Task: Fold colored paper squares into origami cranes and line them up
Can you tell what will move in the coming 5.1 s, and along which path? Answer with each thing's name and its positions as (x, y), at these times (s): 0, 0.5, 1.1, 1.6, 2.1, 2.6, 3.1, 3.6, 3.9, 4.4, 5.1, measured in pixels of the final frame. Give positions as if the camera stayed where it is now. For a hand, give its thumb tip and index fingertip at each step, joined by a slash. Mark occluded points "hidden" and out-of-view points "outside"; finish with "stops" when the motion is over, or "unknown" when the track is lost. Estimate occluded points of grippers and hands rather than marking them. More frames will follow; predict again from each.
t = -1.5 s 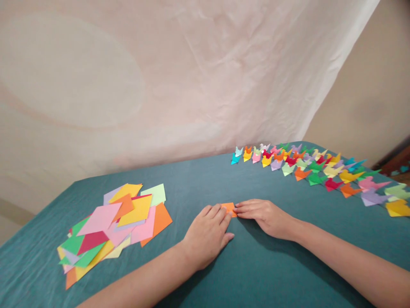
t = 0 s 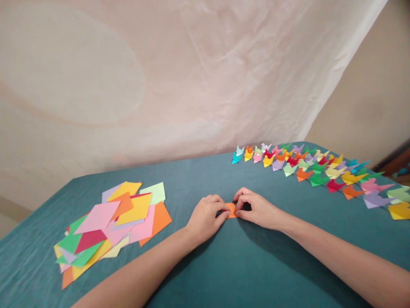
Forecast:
right hand: (238, 213)/(239, 216) (238, 213)/(239, 215) (238, 214)/(238, 215) (238, 214)/(233, 213) (238, 215)/(233, 214) (238, 213)/(234, 215) (235, 215)/(235, 215) (236, 214)/(234, 213) (236, 214)/(230, 205) (236, 213)/(229, 207) (238, 218)/(228, 218)

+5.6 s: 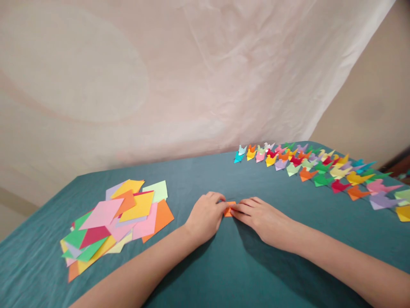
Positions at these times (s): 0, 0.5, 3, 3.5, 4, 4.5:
left hand: (226, 211)/(231, 209) (217, 221)/(229, 212) (231, 212)/(228, 204) (232, 215)/(226, 203) (232, 212)/(231, 205) (231, 211)/(232, 210)

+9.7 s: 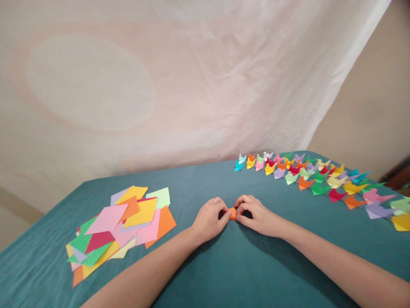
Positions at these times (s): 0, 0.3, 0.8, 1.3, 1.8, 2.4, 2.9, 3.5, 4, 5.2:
left hand: (230, 213)/(229, 218) (230, 213)/(229, 217) (231, 216)/(234, 214) (243, 245)/(240, 220) (242, 246)/(239, 222) stops
right hand: (238, 217)/(240, 221) (239, 217)/(239, 219) (239, 217)/(238, 218) (239, 216)/(239, 217) (250, 218)/(240, 218) (253, 222)/(236, 222) (249, 222)/(236, 222) (247, 222)/(236, 221) stops

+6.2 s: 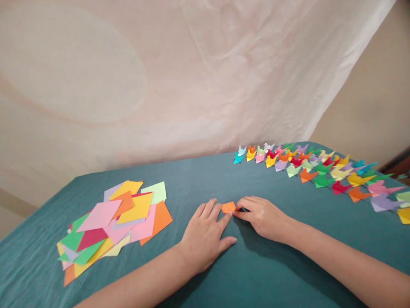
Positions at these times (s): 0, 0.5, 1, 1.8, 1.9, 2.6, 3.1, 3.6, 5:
left hand: (237, 240)/(232, 214) (229, 230)/(226, 216) (231, 230)/(230, 214) (236, 234)/(235, 217) (236, 234)/(235, 216) (232, 228)/(233, 214) (227, 222)/(235, 216) (228, 223)/(231, 222) (230, 218)/(228, 218)
right hand: (241, 218)/(234, 218) (240, 217)/(235, 218) (239, 218)/(235, 219) (243, 206)/(228, 202) (243, 207)/(228, 203) (240, 216)/(236, 218) (239, 219)/(235, 220) (237, 214)/(237, 219) (236, 214)/(238, 218)

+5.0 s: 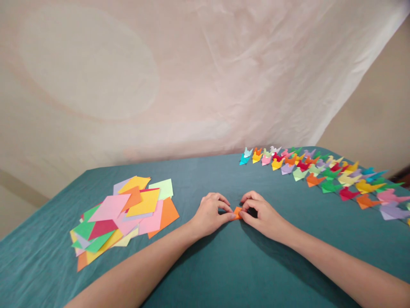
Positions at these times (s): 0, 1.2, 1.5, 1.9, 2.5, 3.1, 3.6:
left hand: (236, 216)/(234, 216) (236, 218)/(235, 217) (236, 223)/(241, 221) (235, 228)/(241, 221) (235, 228)/(243, 221) (235, 229)/(242, 220) (233, 232)/(241, 222)
right hand: (243, 213)/(244, 217) (243, 213)/(243, 216) (242, 213)/(243, 216) (242, 213)/(243, 216) (245, 210)/(243, 212) (253, 222)/(240, 220) (254, 222)/(240, 219)

